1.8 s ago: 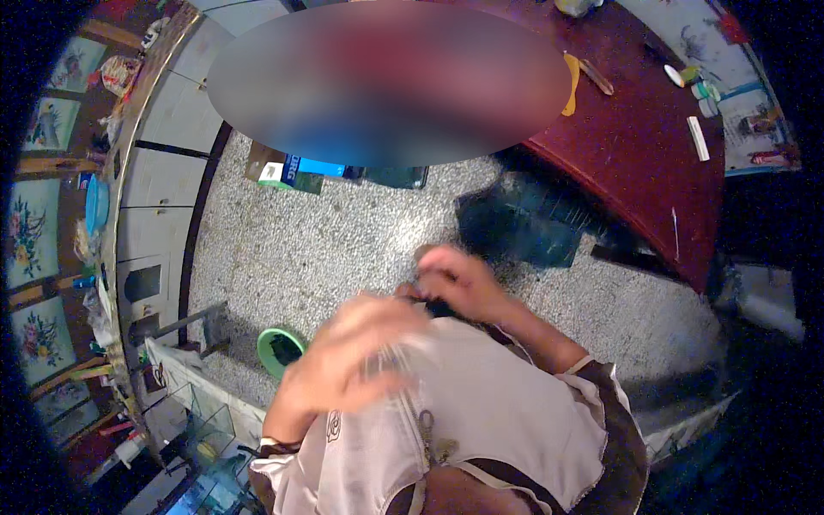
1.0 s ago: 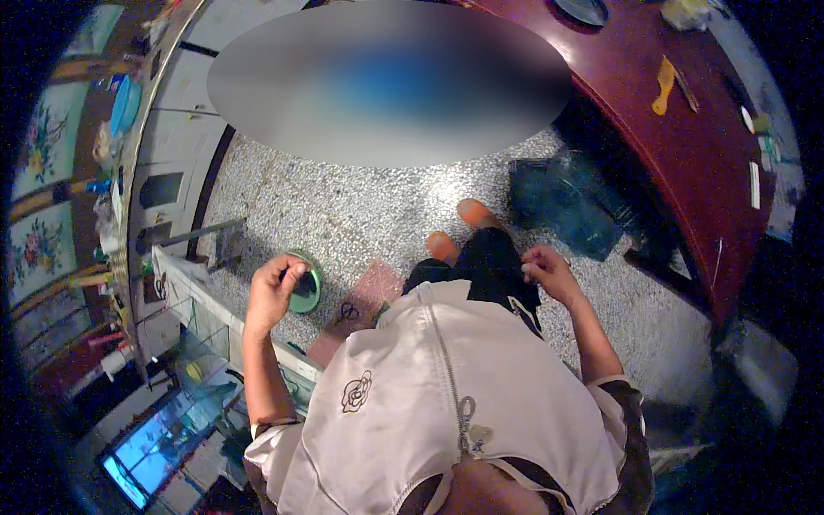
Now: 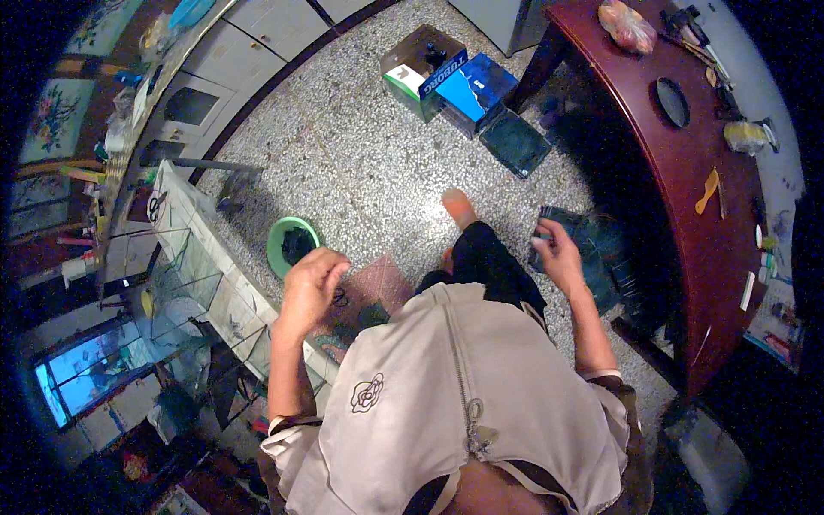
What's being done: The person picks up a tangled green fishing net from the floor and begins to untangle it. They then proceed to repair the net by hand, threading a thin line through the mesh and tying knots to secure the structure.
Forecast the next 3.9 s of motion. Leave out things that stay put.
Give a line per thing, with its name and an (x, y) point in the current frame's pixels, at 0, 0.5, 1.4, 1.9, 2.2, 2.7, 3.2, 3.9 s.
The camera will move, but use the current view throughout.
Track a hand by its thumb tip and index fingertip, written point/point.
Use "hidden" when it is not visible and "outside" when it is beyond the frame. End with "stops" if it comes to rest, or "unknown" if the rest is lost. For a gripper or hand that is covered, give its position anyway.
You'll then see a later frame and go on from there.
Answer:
left hand: (345, 268)/(343, 265) (367, 141)/(364, 140) (261, 53)/(264, 57) (203, 67)/(205, 70) (196, 72)/(198, 75) (191, 40)/(193, 41) (175, 64)/(177, 64) (129, 126)/(132, 124)
right hand: (536, 244)/(545, 223) (395, 153)/(390, 157) (317, 73)/(321, 77) (314, 64)/(319, 65) (337, 44)/(341, 44) (211, 32)/(208, 37) (186, 61)/(187, 64) (149, 115)/(153, 114)

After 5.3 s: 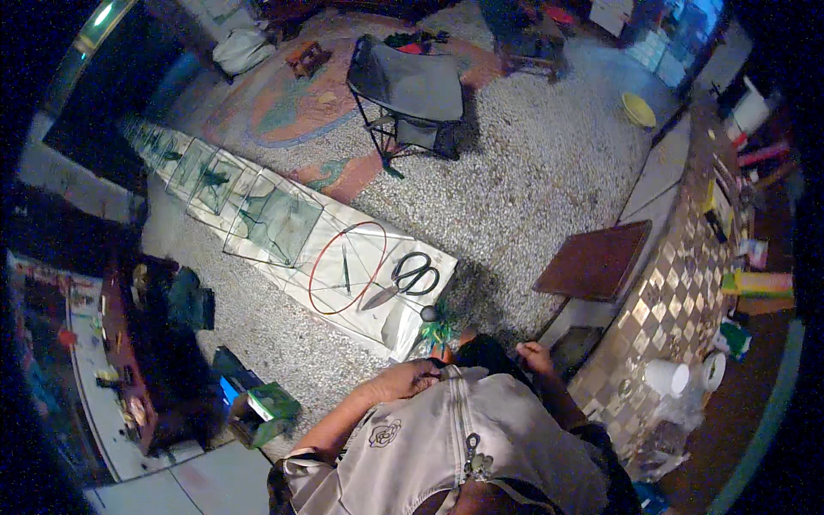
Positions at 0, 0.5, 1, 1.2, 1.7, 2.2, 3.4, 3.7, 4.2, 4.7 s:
left hand: (434, 382)/(438, 374) (472, 353)/(471, 340) (533, 273)/(533, 262) (549, 247)/(550, 240) (542, 130)/(542, 133) (518, 69)/(519, 69) (506, 16)/(507, 19) (477, 0)/(478, 3) outside outside
right hand: (519, 344)/(521, 353) (534, 312)/(540, 315) (578, 278)/(582, 274) (584, 266)/(585, 270) (544, 142)/(544, 150) (523, 87)/(524, 93) (496, 46)/(499, 49) (493, 37)/(496, 40) (469, 31)/(471, 33) (447, 21)/(449, 22)

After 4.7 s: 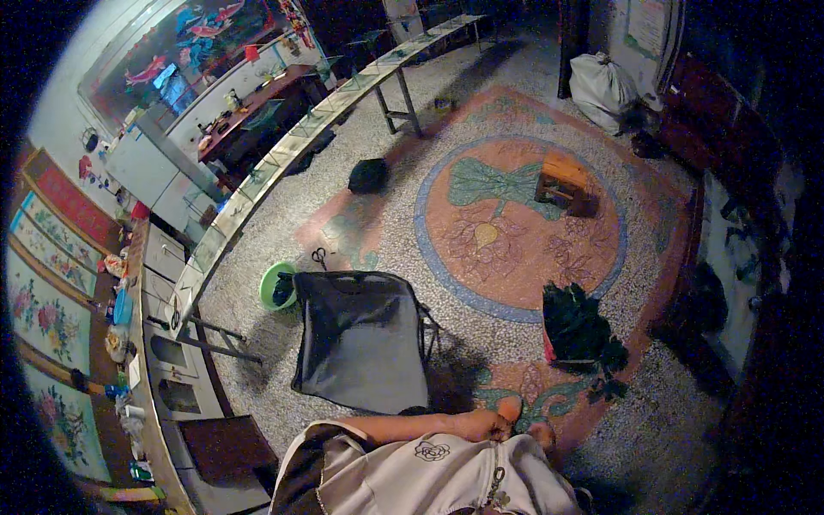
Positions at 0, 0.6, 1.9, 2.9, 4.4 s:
left hand: (499, 441)/(500, 442) (563, 436)/(561, 436) (621, 401)/(616, 401) (632, 389)/(629, 393) (648, 343)/(647, 347)
right hand: (535, 419)/(536, 422) (568, 411)/(567, 413) (679, 345)/(676, 348) (694, 343)/(694, 343) (640, 367)/(636, 367)

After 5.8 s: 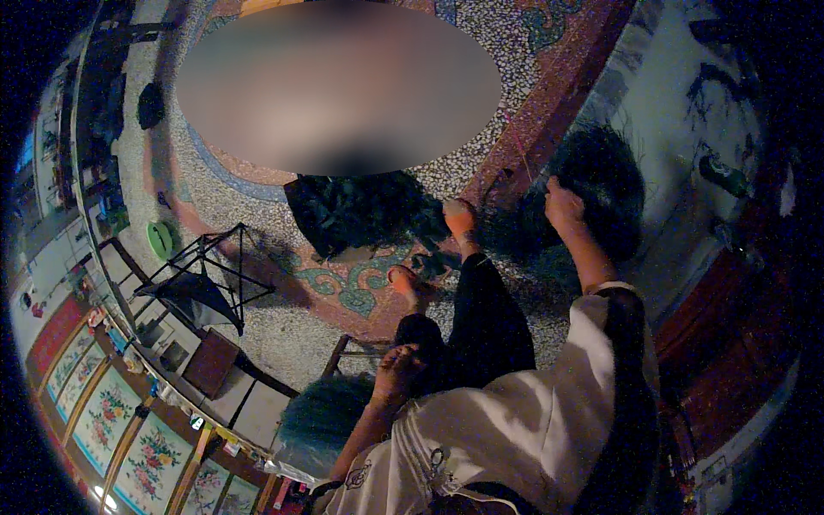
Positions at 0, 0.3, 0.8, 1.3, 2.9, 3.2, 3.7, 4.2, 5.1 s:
bundle of dark green twine: (590, 200) (608, 215) (619, 239) (619, 236) (633, 247) stops
left hand: (409, 351)/(417, 349) (406, 347)/(416, 349) (409, 345)/(418, 346) (411, 342)/(421, 346) (420, 333)/(424, 331) (416, 338)/(421, 334) (411, 334)/(418, 336) stops
right hand: (547, 197)/(551, 183) (581, 219)/(589, 196) (607, 248)/(612, 229) (543, 179)/(547, 145) (605, 243)/(621, 235) (582, 259)/(616, 240) (523, 262)/(529, 251) (636, 266)/(648, 262) (530, 246)/(517, 249)

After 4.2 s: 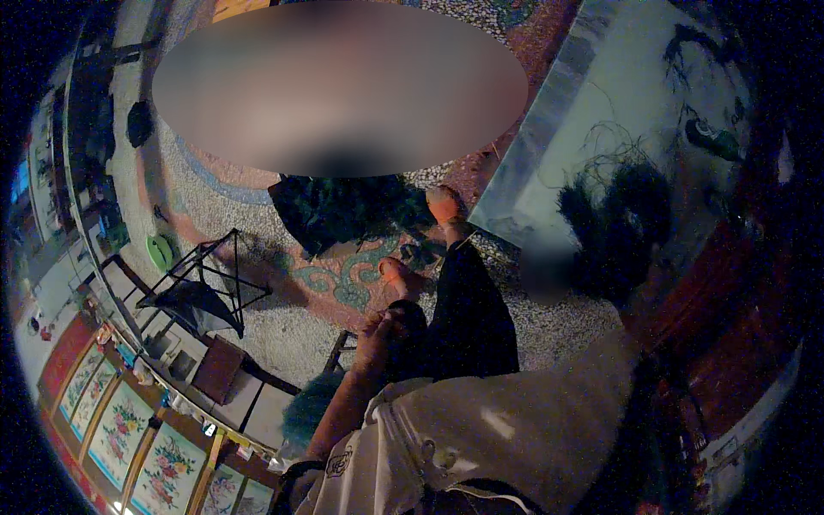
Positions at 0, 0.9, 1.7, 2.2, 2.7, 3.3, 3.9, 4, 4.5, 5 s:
bundle of dark green twine: (618, 224) (618, 224) (618, 224) (611, 219) (609, 224) (617, 211) (632, 225) (640, 234) (643, 245) (643, 245)
left hand: (393, 318)/(401, 319) (389, 320)/(399, 320) (384, 317)/(393, 316) (382, 319)/(389, 317) (390, 316)/(398, 318) (403, 328)/(403, 319) (400, 312)/(404, 313) (406, 317)/(404, 314) (406, 311)/(410, 306) (345, 338)/(355, 333)
right hand: (622, 236)/(634, 232) (510, 225)/(498, 230) (663, 232)/(659, 221) (628, 219)/(621, 217) (507, 255)/(517, 224) (584, 240)/(589, 236) (601, 225)/(616, 207) (612, 230)/(625, 215) (578, 264)/(594, 255) (342, 334)/(339, 321)

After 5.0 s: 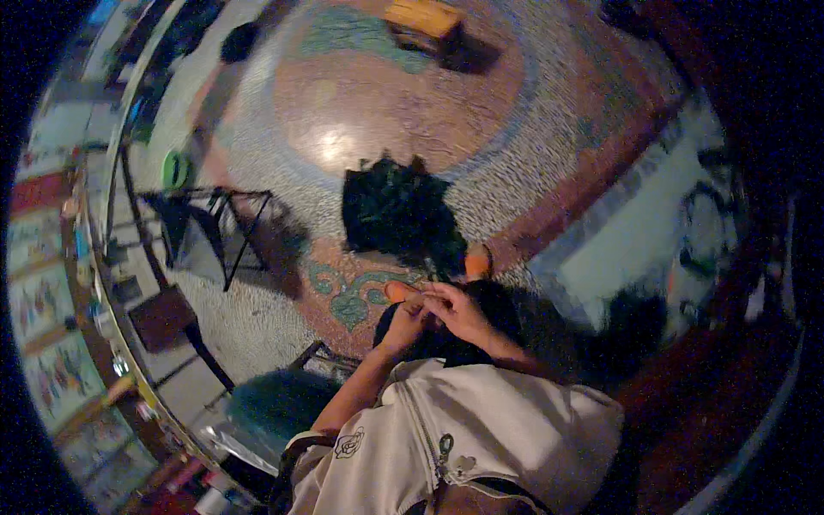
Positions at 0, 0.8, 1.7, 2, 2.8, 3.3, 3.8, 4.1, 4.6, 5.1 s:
single strand of green twine: hidden hidden hidden hidden hidden (101, 218) (119, 175) (125, 136) (123, 99) (113, 103)
left hand: (433, 304)/(440, 305) (301, 337)/(311, 335) (122, 312)/(127, 302) (101, 342)/(94, 322) (48, 278)/(53, 257) (106, 128)/(116, 119) (104, 118)/(109, 112) (105, 97)/(109, 91) (138, 59)/(144, 54) (153, 37)/(159, 33)
right hand: (434, 299)/(432, 289) (310, 279)/(312, 278) (249, 227)/(253, 223) (162, 188)/(165, 188) (123, 112)/(126, 114) (123, 119)/(125, 122) (162, 82)/(164, 85) (184, 52)/(185, 55) (181, 30)/(182, 30) (148, 28)/(149, 32)

